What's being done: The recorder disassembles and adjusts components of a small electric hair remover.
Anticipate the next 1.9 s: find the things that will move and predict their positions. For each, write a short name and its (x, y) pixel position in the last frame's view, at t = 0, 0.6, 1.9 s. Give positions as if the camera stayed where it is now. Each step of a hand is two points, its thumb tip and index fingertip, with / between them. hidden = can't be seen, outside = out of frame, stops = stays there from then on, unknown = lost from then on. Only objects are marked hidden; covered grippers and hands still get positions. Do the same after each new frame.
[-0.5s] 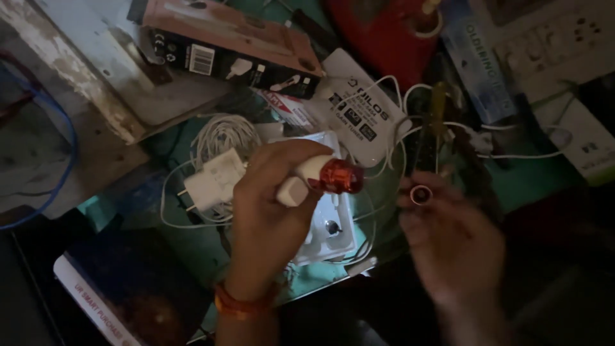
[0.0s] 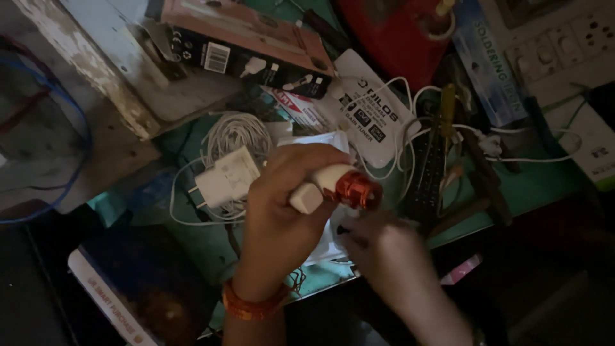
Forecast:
white hair remover with red head and white cap: (343, 185) (339, 201) (365, 213)
small red ring-shaped head cover: (419, 212) (405, 228) (399, 217)
small black blade insert: (344, 231) (378, 230) hidden
left hand: (346, 192)/(345, 160) (340, 207)/(345, 173) (375, 230)/(378, 190)
right hand: (343, 239)/(346, 225) (379, 239)/(373, 230) (418, 208)/(380, 196)

